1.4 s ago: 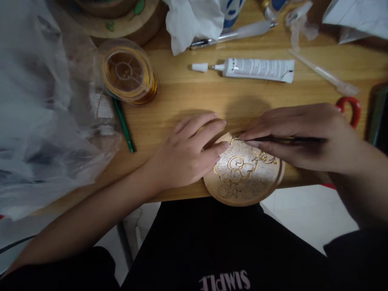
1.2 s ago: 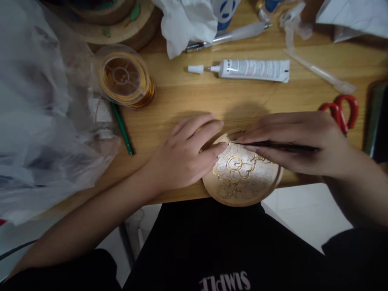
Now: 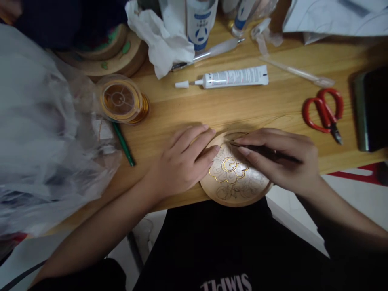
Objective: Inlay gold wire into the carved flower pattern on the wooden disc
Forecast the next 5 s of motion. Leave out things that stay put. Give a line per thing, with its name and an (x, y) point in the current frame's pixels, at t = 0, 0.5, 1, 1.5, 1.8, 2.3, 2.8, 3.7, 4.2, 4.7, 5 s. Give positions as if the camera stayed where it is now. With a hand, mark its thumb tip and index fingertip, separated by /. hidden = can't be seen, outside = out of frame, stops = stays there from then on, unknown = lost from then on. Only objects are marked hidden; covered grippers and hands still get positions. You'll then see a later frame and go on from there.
round wooden disc with flower pattern: (236, 167) (241, 172) (243, 172) (240, 169) (237, 168) stops
black tweezers: (266, 152) (294, 165) (289, 166) (283, 164) (264, 159) (260, 155) (260, 153) (256, 159) (263, 159) stops
thin gold wire strand: hidden hidden hidden hidden hidden (258, 123) (250, 126) (259, 119) hidden hidden hidden
right hand: (242, 152)/(236, 145) (262, 159)/(261, 149) (261, 159)/(264, 152) (254, 158)/(255, 150) (240, 157)/(235, 149) (236, 157)/(228, 152) (235, 153)/(230, 146) (234, 156)/(227, 149) (239, 156)/(232, 151) (239, 157)/(232, 154) (239, 158)/(232, 154)

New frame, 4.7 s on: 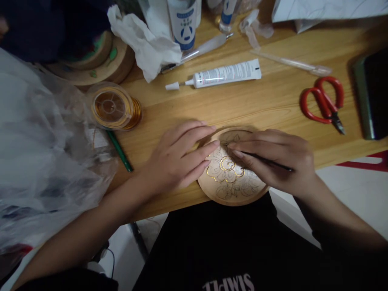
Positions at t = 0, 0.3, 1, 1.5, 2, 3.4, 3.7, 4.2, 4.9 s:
round wooden disc with flower pattern: (233, 167) (233, 166) (235, 166) (232, 165) (229, 165) (227, 167) stops
black tweezers: (261, 158) (260, 158) (279, 142) (261, 153) (259, 154) (249, 160) (247, 161) (246, 158) (255, 164)
left hand: (206, 159)/(219, 146) (209, 163)/(219, 146) (210, 162)/(216, 148) (209, 160)/(216, 148) (209, 158)/(216, 148) (211, 158)/(212, 152) (210, 159)/(211, 153) (209, 156)/(210, 153) (210, 157)/(213, 151)
right hand: (236, 156)/(227, 154) (235, 157)/(227, 154) (245, 146)/(239, 139) (233, 153)/(227, 149) (234, 152)/(227, 146) (227, 152)/(224, 150) (225, 151)/(222, 149) (224, 152)/(222, 150) (232, 159)/(225, 149)

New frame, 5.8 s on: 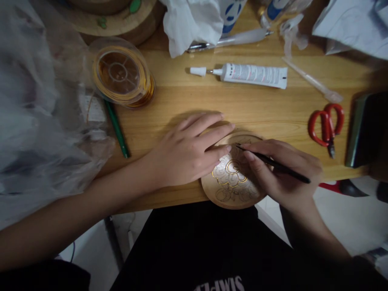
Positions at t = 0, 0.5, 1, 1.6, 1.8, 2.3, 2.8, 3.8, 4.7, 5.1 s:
round wooden disc with flower pattern: (236, 170) (235, 169) (238, 171) (239, 171) (239, 171) (246, 175) (259, 163) (259, 155) stops
black tweezers: (273, 163) (273, 162) (276, 168) (276, 166) (274, 165) (346, 186) (288, 178) (271, 162) (270, 164) (276, 165)
left hand: (222, 157)/(227, 150) (220, 157)/(224, 151) (219, 158)/(227, 151) (220, 158)/(227, 151) (220, 159)/(228, 150) (213, 199)/(230, 153) (250, 198)/(238, 160) (253, 193)/(228, 156) stops
right hand: (245, 157)/(242, 151) (244, 154)/(245, 151) (250, 157)/(248, 153) (250, 155)/(249, 150) (249, 154)/(247, 150) (306, 165)/(306, 162) (266, 171)/(260, 166) (243, 156)/(240, 154) (246, 159)/(241, 156) (248, 159)/(243, 158)

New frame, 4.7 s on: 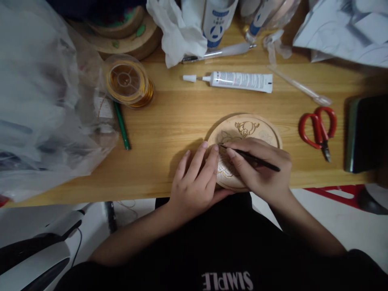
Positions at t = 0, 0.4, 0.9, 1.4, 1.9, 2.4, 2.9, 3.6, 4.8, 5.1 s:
black tweezers: (250, 158) (254, 159) (253, 155) (253, 145) (246, 150) (255, 150) (253, 151) (254, 159) (239, 165) (252, 168)
right hand: (230, 154)/(224, 150) (231, 153)/(226, 152) (231, 152)/(224, 151) (236, 151)/(223, 156) (231, 156)/(223, 164) (234, 152)/(223, 150) (232, 151)/(224, 150) (232, 156)/(226, 151) (222, 158)/(217, 153) (228, 160)/(226, 152)

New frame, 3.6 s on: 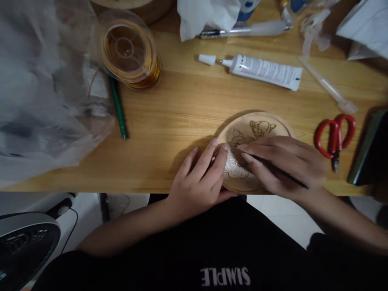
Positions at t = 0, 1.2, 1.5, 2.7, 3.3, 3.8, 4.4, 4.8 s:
black tweezers: (272, 167) (253, 171) (268, 177) (263, 170) (254, 171) (259, 177) (253, 182) (248, 182)
left hand: (245, 190)/(227, 155) (242, 194)/(231, 154) (245, 195)/(229, 153) (241, 189)/(228, 153) (237, 185)/(230, 152) (241, 188)/(228, 154) (244, 196)/(230, 155) (242, 197)/(231, 156)
right hand: (244, 158)/(239, 153) (233, 160)/(229, 154) (239, 163)/(240, 155) (239, 157)/(239, 151) (234, 156)/(232, 150) (238, 161)/(238, 152) (237, 170)/(234, 155) (238, 174)/(233, 155)

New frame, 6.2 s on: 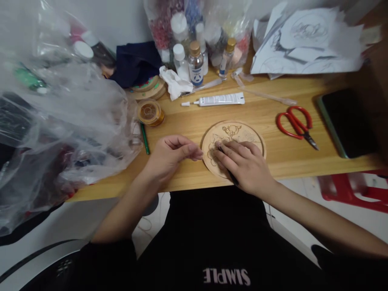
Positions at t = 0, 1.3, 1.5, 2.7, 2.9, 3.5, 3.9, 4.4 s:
left hand: (203, 142)/(196, 152) (160, 210)/(157, 205) (150, 204)/(146, 200) (154, 199)/(150, 192) (152, 208)/(151, 205) (206, 181)/(210, 149) (205, 179)/(210, 150) (205, 177)/(210, 150)

